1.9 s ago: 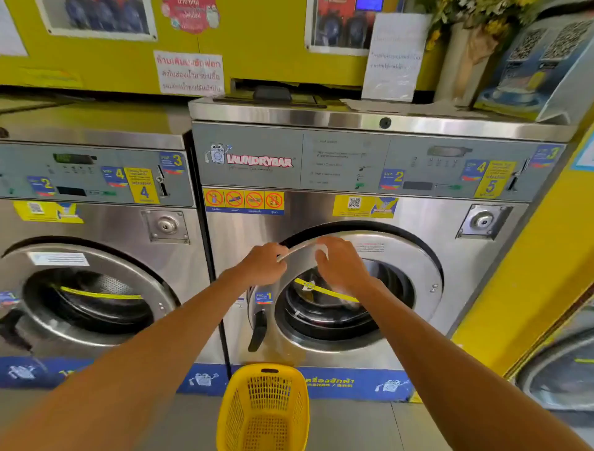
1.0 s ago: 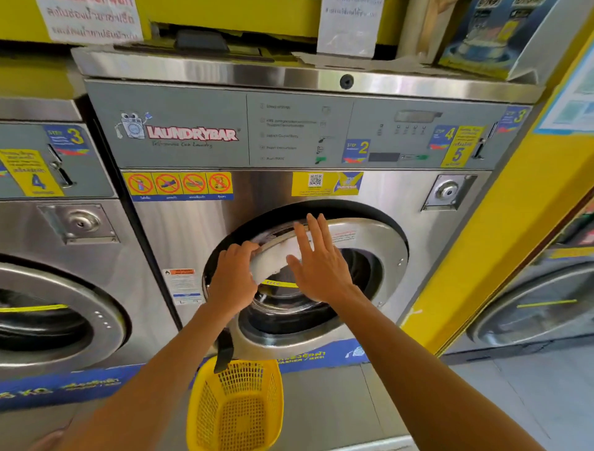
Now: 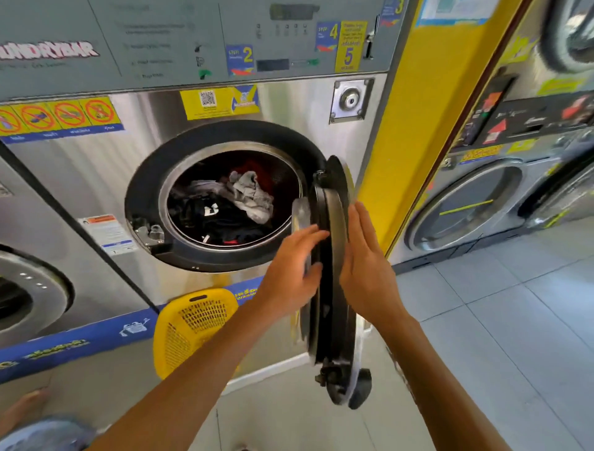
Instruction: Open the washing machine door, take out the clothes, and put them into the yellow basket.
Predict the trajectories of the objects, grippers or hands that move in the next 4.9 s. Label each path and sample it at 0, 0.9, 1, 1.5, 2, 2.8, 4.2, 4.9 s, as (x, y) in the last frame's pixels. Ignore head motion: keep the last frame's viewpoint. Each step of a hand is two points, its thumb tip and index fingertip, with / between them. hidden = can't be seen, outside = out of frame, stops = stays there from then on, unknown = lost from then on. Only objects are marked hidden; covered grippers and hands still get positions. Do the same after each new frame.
round steel washer door with black handle: (332, 279) (410, 255) (413, 255) (412, 260) (423, 267) (380, 248) stops
black garment: (212, 219) (212, 219) (212, 219) (212, 219) (212, 219) (212, 219) (209, 283) (206, 279)
left hand: (319, 266)/(328, 236) (410, 263)/(409, 222) (411, 261)/(409, 222) (412, 266)/(404, 224) (359, 260)/(353, 223) (209, 261)/(198, 239) (215, 309)/(210, 304) (196, 351)/(175, 341)
right hand: (347, 251)/(357, 204) (434, 243)/(451, 195) (430, 242)/(450, 196) (432, 241)/(450, 194) (405, 229)/(412, 192) (244, 262)/(238, 251) (209, 291)/(206, 285) (248, 316)/(238, 303)

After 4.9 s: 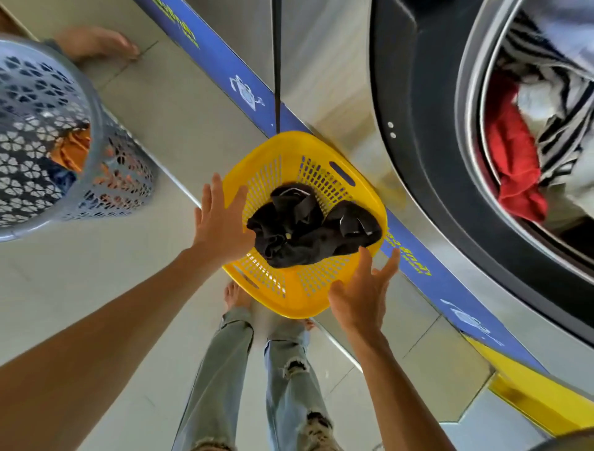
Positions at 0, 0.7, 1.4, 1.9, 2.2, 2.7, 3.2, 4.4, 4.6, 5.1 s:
bright red garment: (513, 153) (513, 153) (474, 154) (402, 200) (390, 248) (442, 244) (555, 203) (555, 203) (555, 203) (515, 196)
black and white striped garment: (557, 116) (557, 116) outside outside outside (545, 209) (358, 262) stops
cream garment: hidden hidden (555, 216) hidden hidden hidden (544, 197) (353, 280) (331, 288) (347, 275)
left hand: (247, 233)/(244, 185) (362, 195)/(370, 170) (488, 190)/(492, 168) (353, 262)/(391, 248) (363, 259)/(355, 250) (485, 201)/(498, 157) (398, 249)/(388, 224) (342, 259)/(350, 264) (347, 245)/(324, 229) (409, 208)/(396, 186)
right hand: (344, 285)/(358, 249) (520, 144)/(573, 132) (514, 246)/(472, 232) (433, 164)/(464, 159) (427, 233)/(469, 188) (527, 216)/outside (377, 292)/(387, 261) (402, 258)/(440, 230) (375, 247)/(388, 229) (502, 187)/(505, 178)

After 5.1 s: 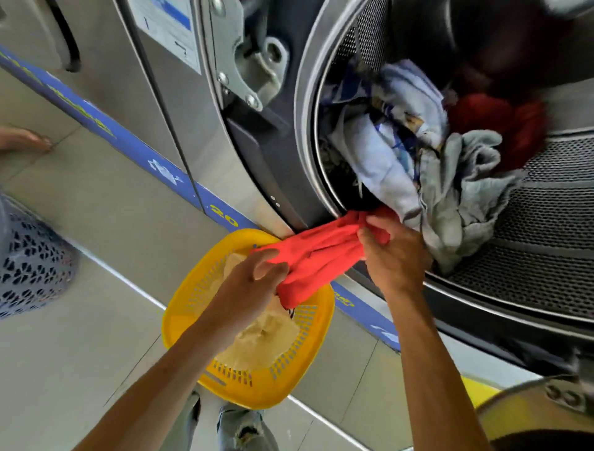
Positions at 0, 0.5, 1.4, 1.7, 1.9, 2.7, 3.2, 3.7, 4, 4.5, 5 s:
bright red garment: (320, 253) (323, 272) (266, 324) stops
blue and orange floral shirt: (385, 135) (385, 135) (385, 135) (379, 134) (376, 160) (327, 228) (314, 245) (321, 200) (324, 230) (299, 244) (268, 301)
light grey garment: (464, 195) (464, 195) (464, 195) (441, 195) (438, 197) (411, 214) (373, 267) (409, 239) (428, 224) (412, 223) (412, 223)
left hand: (291, 260)/(284, 243) (283, 301)/(285, 288) (313, 246)/(332, 226) (354, 227)/(373, 211) (360, 211)/(358, 209) (288, 278)/(303, 256) (284, 306)/(288, 289) (329, 227)/(299, 209) (280, 262)/(285, 231) (245, 307)/(247, 303) (248, 340)/(253, 299)
right hand: (357, 232)/(360, 225) (285, 342)/(283, 318) (387, 184)/(418, 164) (371, 183)/(377, 199) (393, 210)/(380, 229) (373, 206)/(398, 184) (374, 193)/(379, 201) (306, 277)/(307, 285) (367, 258)/(381, 237) (250, 300)/(262, 278) (252, 319)/(269, 275)

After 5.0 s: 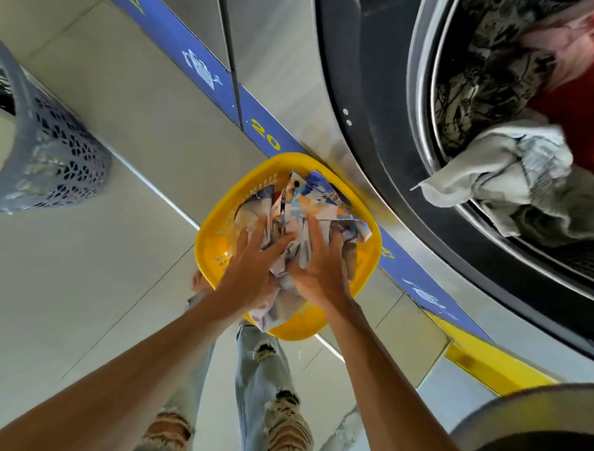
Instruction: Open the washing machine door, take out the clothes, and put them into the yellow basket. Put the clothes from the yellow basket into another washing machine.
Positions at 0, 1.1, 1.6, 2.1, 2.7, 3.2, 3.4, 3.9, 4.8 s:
yellow plastic laundry basket: (288, 245) (295, 247) (289, 354) outside outside outside outside outside outside
blue and orange floral shirt: (297, 237) outside stops
left hand: (281, 276)/(291, 235) (235, 222)/(256, 185) (183, 302)/(233, 246) outside outside outside outside outside outside
right hand: (289, 257)/(313, 213) (339, 292)/(357, 266) (372, 407)/(411, 363) outside outside outside outside outside outside

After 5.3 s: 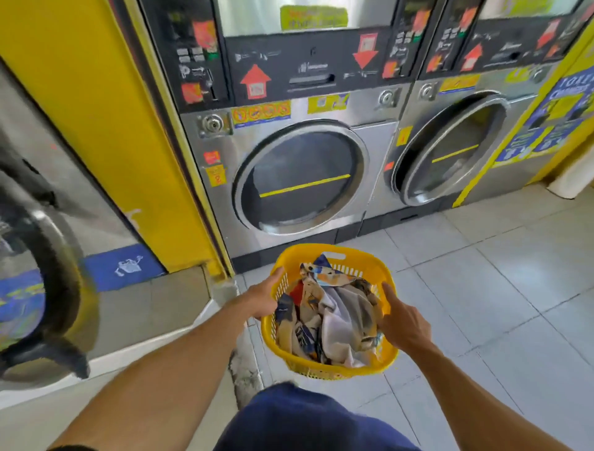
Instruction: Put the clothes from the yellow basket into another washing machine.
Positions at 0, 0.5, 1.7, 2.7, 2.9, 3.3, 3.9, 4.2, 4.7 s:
yellow plastic laundry basket: (330, 312) (298, 269) (226, 340) (213, 344) stops
round glass dryer door with yellow stripe: (303, 181) (303, 181) (303, 181) (303, 181) (303, 181) (303, 181) (299, 168) (302, 175) (322, 189)
left hand: (265, 304)/(284, 262) (250, 281)/(246, 249) (212, 388)/(183, 374) (202, 320)/(191, 315) (226, 261)/(221, 251) (238, 198)/(232, 186) (238, 184)/(232, 178) (253, 198)/(241, 193) (272, 224)/(268, 214)
right hand: (383, 308)/(386, 279) (330, 242)/(327, 224) (235, 307)/(233, 308) (231, 295)/(218, 289) (248, 252)/(239, 244) (255, 192)/(254, 186) (243, 184)/(250, 188) (253, 203)/(257, 204) (280, 233)/(283, 228)

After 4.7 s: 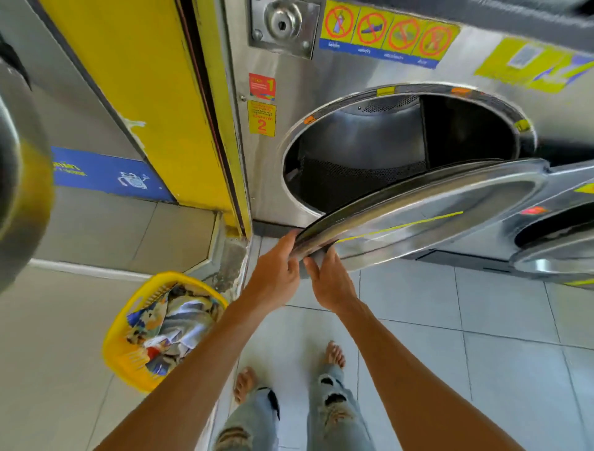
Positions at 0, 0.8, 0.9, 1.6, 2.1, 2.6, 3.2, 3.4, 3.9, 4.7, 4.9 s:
round glass dryer door with yellow stripe: (413, 219) (489, 335) (511, 360) outside outside outside outside outside outside hidden hidden
left hand: (297, 256)/(301, 231) (498, 440)/(520, 391) outside/(576, 418) outside outside outside outside outside outside/(434, 391) (197, 430)/(183, 396) (172, 395)/(167, 374)
right hand: (308, 261)/(317, 251) outside/(485, 431) outside outside outside outside outside outside (507, 425)/(484, 394) (239, 361)/(217, 354) (223, 328)/(203, 325)

